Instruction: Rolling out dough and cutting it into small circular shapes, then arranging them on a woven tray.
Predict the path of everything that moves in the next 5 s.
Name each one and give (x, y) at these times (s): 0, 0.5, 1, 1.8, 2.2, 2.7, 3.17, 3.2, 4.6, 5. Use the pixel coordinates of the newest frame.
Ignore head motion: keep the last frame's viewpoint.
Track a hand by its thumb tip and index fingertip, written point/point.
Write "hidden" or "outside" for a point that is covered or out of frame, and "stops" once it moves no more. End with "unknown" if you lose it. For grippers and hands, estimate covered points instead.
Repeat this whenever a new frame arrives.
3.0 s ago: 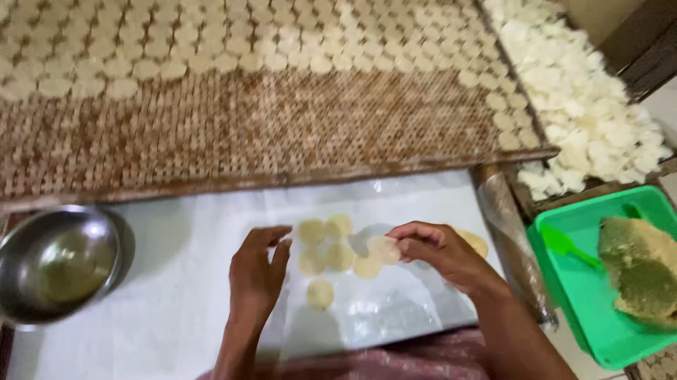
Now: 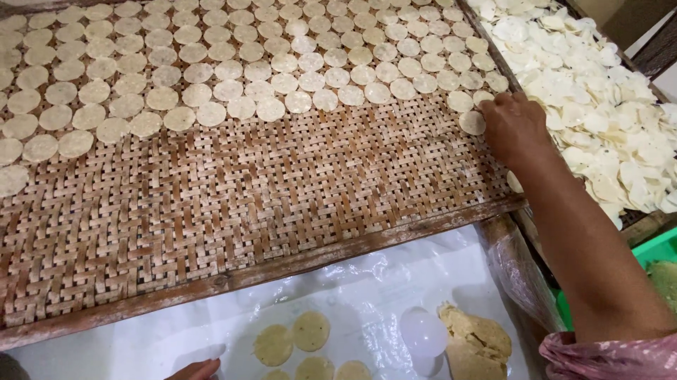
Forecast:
round dough disc: (353, 372) (353, 372) (335, 372) (353, 367) (387, 329) (443, 177) (482, 139) (482, 139) (490, 136) (490, 136)
left hand: (217, 361)/(219, 373) outside outside outside outside (227, 377)/(229, 369) (240, 361)/(238, 357) (240, 361)/(238, 358) (236, 369)/(227, 358) outside
right hand: (489, 118)/(482, 105) (422, 258)/(431, 257) outside (363, 362)/(350, 346) (407, 315)/(395, 303) (458, 169)/(452, 156) (499, 129)/(494, 123) (499, 127)/(494, 122) (505, 125)/(494, 116) (340, 333)/(341, 322)

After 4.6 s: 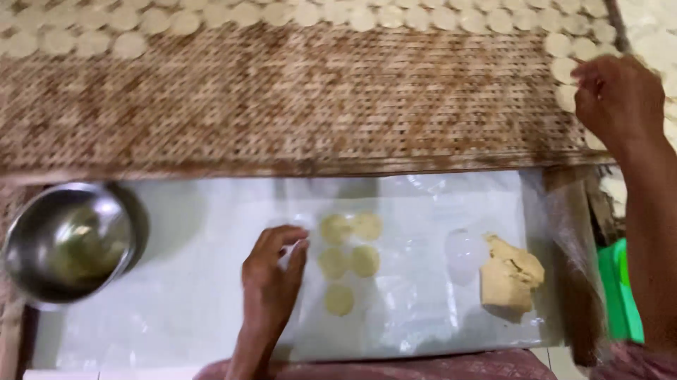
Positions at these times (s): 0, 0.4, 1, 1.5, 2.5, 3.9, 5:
round dough disc: (366, 226) (366, 226) (361, 227) (355, 227) (436, 178) (568, 128) (573, 132)
left hand: (307, 247)/(302, 237) (308, 255)/(293, 264) (295, 259)/(286, 264) (296, 256)/(286, 261) (302, 263)/(291, 264) (318, 252)/(305, 259) (302, 235)/(303, 240)
right hand: (591, 92)/(581, 81) (390, 246)/(393, 237) (366, 242)/(354, 221) (357, 246)/(351, 223) (458, 172)/(441, 167) (595, 126)/(580, 122) (460, 218)/(462, 207)

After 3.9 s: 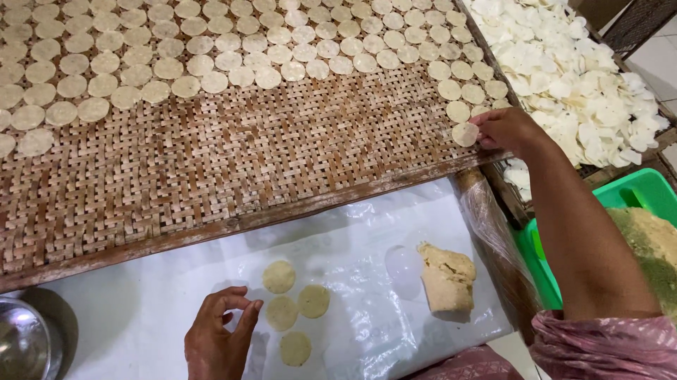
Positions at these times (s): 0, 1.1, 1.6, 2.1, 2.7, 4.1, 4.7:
round dough disc: (313, 301) (313, 301) (302, 300) (303, 296) (392, 176) (449, 145) (447, 147)
left hand: (260, 307)/(248, 318) (229, 299)/(232, 304) (207, 318)/(211, 315) (213, 316)/(216, 314) (235, 319)/(233, 315) (246, 313)/(243, 310) (248, 312)/(245, 309)
right hand: (485, 129)/(473, 127) (384, 241)/(384, 229) (308, 319)/(306, 300) (318, 296)/(305, 280) (414, 170)/(403, 158) (478, 153)/(476, 139) (475, 156)/(471, 138)

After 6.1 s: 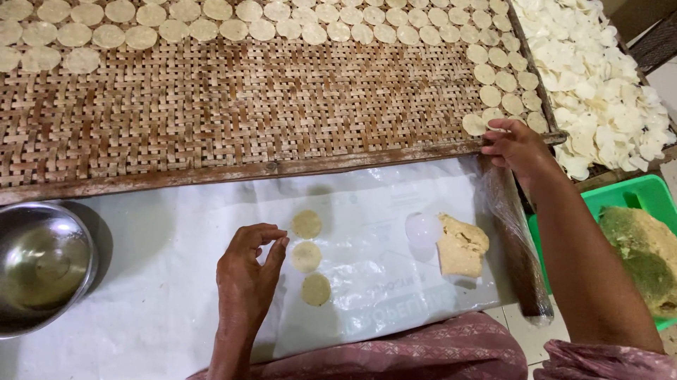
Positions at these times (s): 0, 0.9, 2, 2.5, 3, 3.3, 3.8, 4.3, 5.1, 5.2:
round dough disc: (315, 289) (315, 289) (299, 284) (344, 224) (417, 108) (445, 99) (458, 101) (460, 100) stops
left hand: (285, 243)/(280, 242) (259, 243)/(255, 244) (257, 237)/(248, 260) (266, 240)/(252, 257) (276, 241)/(259, 269) (278, 242)/(261, 263) (281, 241)/(263, 262) (281, 242)/(264, 263) (280, 241)/(262, 262) (276, 239)/(260, 258)
right hand: (494, 140)/(490, 127) (427, 184)/(427, 176) (313, 293)/(291, 272) (365, 209)/(348, 197) (439, 99)/(431, 87) (467, 93)/(462, 82) (478, 96)/(475, 86) (478, 97)/(474, 85) (475, 107)/(467, 90) (479, 107)/(471, 89)

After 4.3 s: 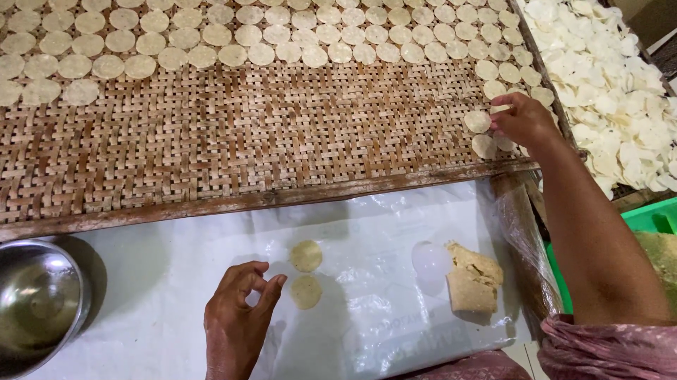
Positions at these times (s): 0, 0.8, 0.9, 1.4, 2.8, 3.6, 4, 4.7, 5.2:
round dough disc: (306, 291) (306, 291) (306, 291) (306, 291) (354, 221) (469, 88) (471, 90) (463, 91) (471, 91)
left hand: (282, 284)/(263, 307) (281, 284)/(261, 306) (276, 282)/(258, 304) (233, 279)/(233, 276) (252, 287)/(248, 278) (261, 281)/(255, 278) stops
right hand: (496, 121)/(492, 107) (493, 132)/(485, 113) (498, 131)/(489, 111) (353, 263)/(358, 256) (370, 200)/(356, 196) (493, 78)/(487, 70) (499, 82)/(496, 76) (489, 79)/(484, 73) (496, 85)/(490, 77)

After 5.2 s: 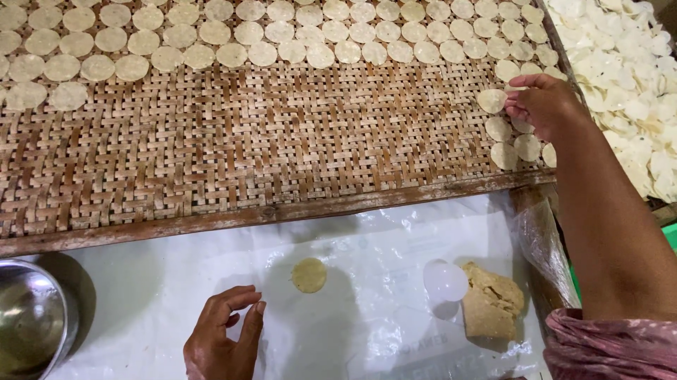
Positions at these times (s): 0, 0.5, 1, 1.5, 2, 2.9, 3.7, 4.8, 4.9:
round dough disc: (309, 274) (309, 274) (309, 274) (307, 271) (298, 280) (435, 140) (487, 68) (487, 76) (487, 77)
left hand: (263, 311)/(256, 307) (261, 310)/(256, 307) (244, 304)/(244, 297) (239, 313)/(234, 324) (254, 318)/(246, 323) (259, 307)/(251, 313) (263, 303)/(256, 305) (266, 304)/(259, 310) (266, 304)/(259, 310)
right hand: (520, 95)/(514, 86) (522, 105)/(510, 89) (461, 139)/(455, 131) (314, 301)/(314, 275) (310, 291)/(287, 279) (466, 155)/(452, 156) (512, 66)/(517, 53) (506, 80)/(509, 64) (501, 89)/(505, 68)

